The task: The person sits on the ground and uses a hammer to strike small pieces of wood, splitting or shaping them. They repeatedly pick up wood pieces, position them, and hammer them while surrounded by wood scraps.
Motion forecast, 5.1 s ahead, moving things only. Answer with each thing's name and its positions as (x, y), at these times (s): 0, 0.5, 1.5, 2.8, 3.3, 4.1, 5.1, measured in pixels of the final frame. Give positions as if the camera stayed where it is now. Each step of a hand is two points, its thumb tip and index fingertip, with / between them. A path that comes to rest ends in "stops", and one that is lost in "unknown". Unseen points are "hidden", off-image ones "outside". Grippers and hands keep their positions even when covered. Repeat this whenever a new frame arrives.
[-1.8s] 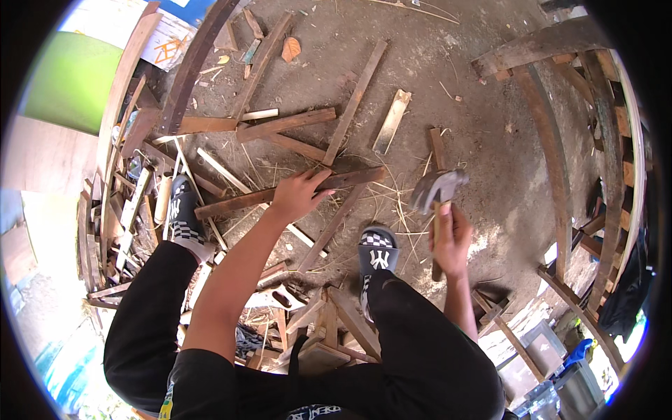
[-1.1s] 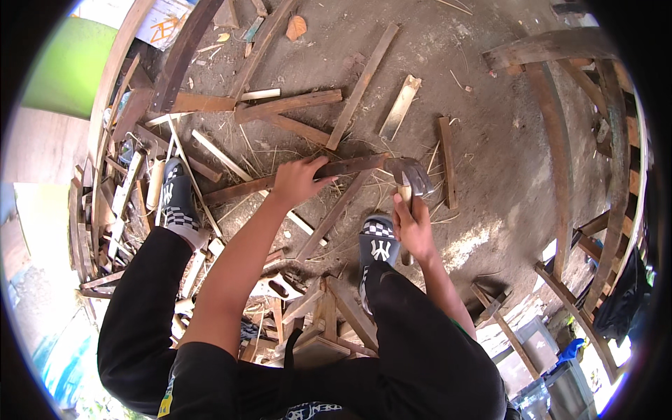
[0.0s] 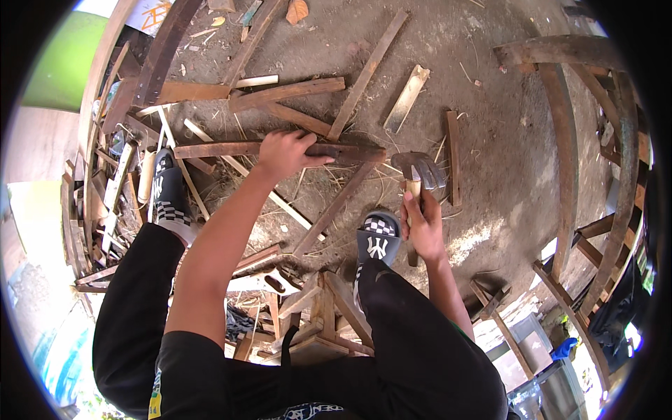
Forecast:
claw hammer with wooden handle: (414, 192) (403, 180) (413, 157) (408, 157) (401, 165) (385, 188) (435, 173)
dark reddish-brown wooden slat: (281, 150) (281, 146) (283, 147) (284, 147) (283, 146) (280, 148) (324, 166)
left hand: (329, 164)/(307, 143) (329, 160)/(303, 140) (329, 162)/(302, 144) (331, 162)/(303, 144) (329, 162)/(301, 143) (329, 162)/(301, 143) (344, 134)/(328, 181)
right hand: (406, 192)/(403, 198) (398, 179)/(388, 181) (410, 152)/(401, 172) (409, 147)/(407, 172) (397, 161)/(393, 178) (378, 189)/(382, 189) (429, 172)/(418, 182)

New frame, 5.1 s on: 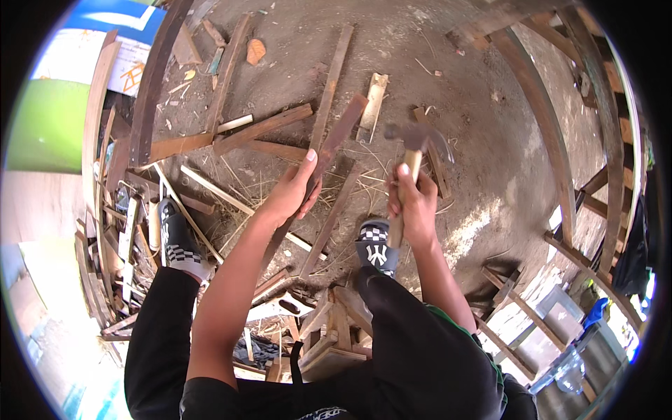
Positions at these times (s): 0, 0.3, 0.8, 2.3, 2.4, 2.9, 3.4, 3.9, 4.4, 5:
claw hammer with wooden handle: (410, 168) (399, 140) (408, 150) (401, 220) (400, 220) (403, 216) (401, 224) (390, 224) (390, 230) (396, 230)
dark reddish-brown wooden slat: (304, 185) (318, 201) (324, 209) (300, 183) (302, 186) (300, 188) (296, 196) (311, 209) (318, 209) (326, 208)
left hand: (315, 153)/(312, 198) (330, 167)/(322, 206) (336, 176)/(339, 210) (325, 169)/(313, 198) (331, 174)/(314, 199) (327, 174)/(303, 199) (317, 190)/(296, 204) (321, 188)/(311, 217) (327, 189)/(313, 223) (338, 189)/(327, 215)
right hand: (402, 169)/(396, 180) (378, 138)/(381, 147) (402, 149)/(391, 156) (397, 212)/(392, 227) (396, 214)/(391, 229) (399, 216)/(386, 222) (402, 231)/(388, 231) (391, 234)/(369, 222) (390, 245)/(373, 234) (399, 246)/(380, 232)

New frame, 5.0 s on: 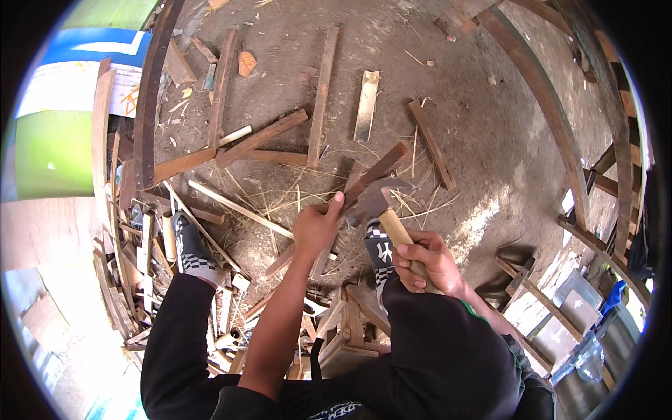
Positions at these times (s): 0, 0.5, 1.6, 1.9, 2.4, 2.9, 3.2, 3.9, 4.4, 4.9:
claw hammer with wooden handle: (396, 231) (387, 226) (383, 196) (415, 190) (414, 200) (400, 202) (402, 199) (419, 189) (446, 195) (439, 197)
dark reddish-brown wooden slat: (331, 212) (309, 222) (358, 231) (299, 226) (323, 161) (342, 153) (338, 156) (320, 149) (296, 187) (291, 201)
left hand: (340, 194)/(334, 219) (326, 208)/(310, 217) (347, 226)/(336, 239) (308, 220)/(311, 248) (349, 162)/(349, 175) (371, 161)/(367, 167) (369, 159)/(365, 161) (344, 138)/(348, 147) (302, 180)/(298, 178) (274, 196)/(276, 199)
right hand: (400, 248)/(382, 235) (391, 247)/(381, 239) (371, 228)/(376, 223) (405, 229)/(410, 223) (416, 223)/(420, 206) (410, 228)/(415, 208) (410, 223)/(414, 202) (412, 208)/(418, 204) (433, 205)/(433, 214) (425, 212)/(425, 222)

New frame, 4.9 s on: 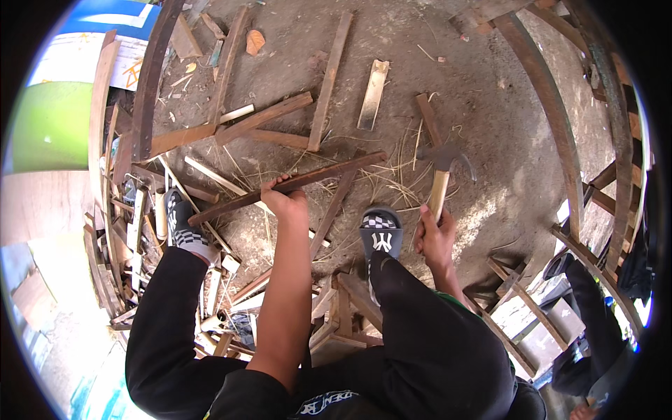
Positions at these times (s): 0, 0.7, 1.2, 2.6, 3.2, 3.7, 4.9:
claw hammer with wooden handle: (438, 192) (433, 197) (465, 195) (410, 184) (424, 178) (427, 179) (393, 213)
dark reddish-brown wooden slat: (288, 185) (299, 190) (302, 183) (300, 182) stops
left hand: (271, 178)/(273, 182) (359, 193)/(347, 163) (356, 175)/(336, 163) (360, 176)/(328, 169) stops
right hand: (423, 206)/(422, 216) (427, 207)/(418, 223) (462, 196)/(450, 198) (404, 174)/(408, 183) (407, 172)/(406, 171) (412, 166)/(402, 175) (393, 215)/(397, 209)

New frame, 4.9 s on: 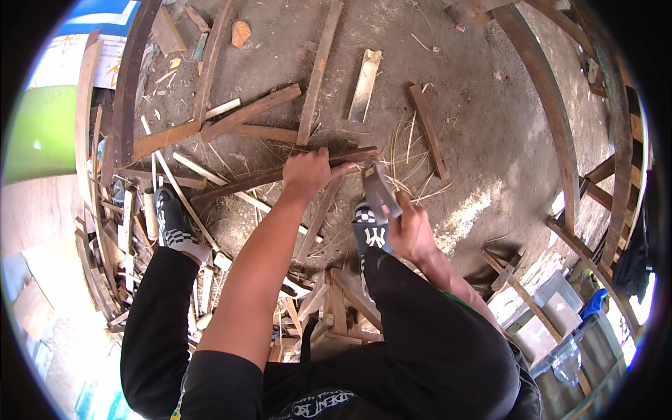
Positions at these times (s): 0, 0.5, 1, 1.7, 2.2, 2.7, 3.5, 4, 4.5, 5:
claw hammer with wooden handle: (388, 208) (370, 215) (381, 206) (382, 199) (373, 208) (369, 216) (417, 191) (405, 177) (409, 184) (415, 185)
right hand: (388, 211)/(392, 204) (368, 215)/(381, 205) (374, 206)/(386, 203) (380, 199)/(390, 199) (369, 211)/(380, 208) (368, 221)/(379, 214) (412, 185)/(405, 207) (401, 169)/(404, 187) (401, 176)/(404, 188) (405, 178)/(405, 187)

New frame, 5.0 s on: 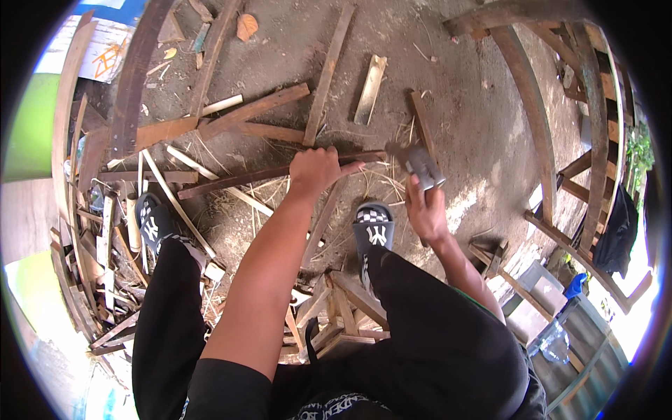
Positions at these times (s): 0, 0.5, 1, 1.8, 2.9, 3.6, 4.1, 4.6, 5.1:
claw hammer with wooden handle: (416, 185) (421, 180) (421, 185) (409, 193) (407, 207) (423, 200) (397, 219) (406, 218) (408, 220)
dark reddish-brown wooden slat: (286, 171) (283, 170) (280, 170) (281, 174) (285, 167) (301, 167) (314, 189) (319, 200) (311, 204)
left hand: (361, 170)/(324, 165) (357, 169)/(320, 165) (356, 169)/(318, 166) (356, 171)/(317, 172) (358, 163)/(322, 171) (364, 156)/(332, 153) (350, 139)/(339, 156) (359, 163)/(349, 169) (359, 171)/(346, 171)
right hand: (408, 178)/(405, 186) (414, 176)/(408, 185) (411, 183)/(405, 188) (406, 196)/(407, 183) (400, 202)/(400, 191) (414, 197)/(412, 206) (395, 223)/(374, 211) (406, 222)/(386, 218) (408, 220)/(388, 220)

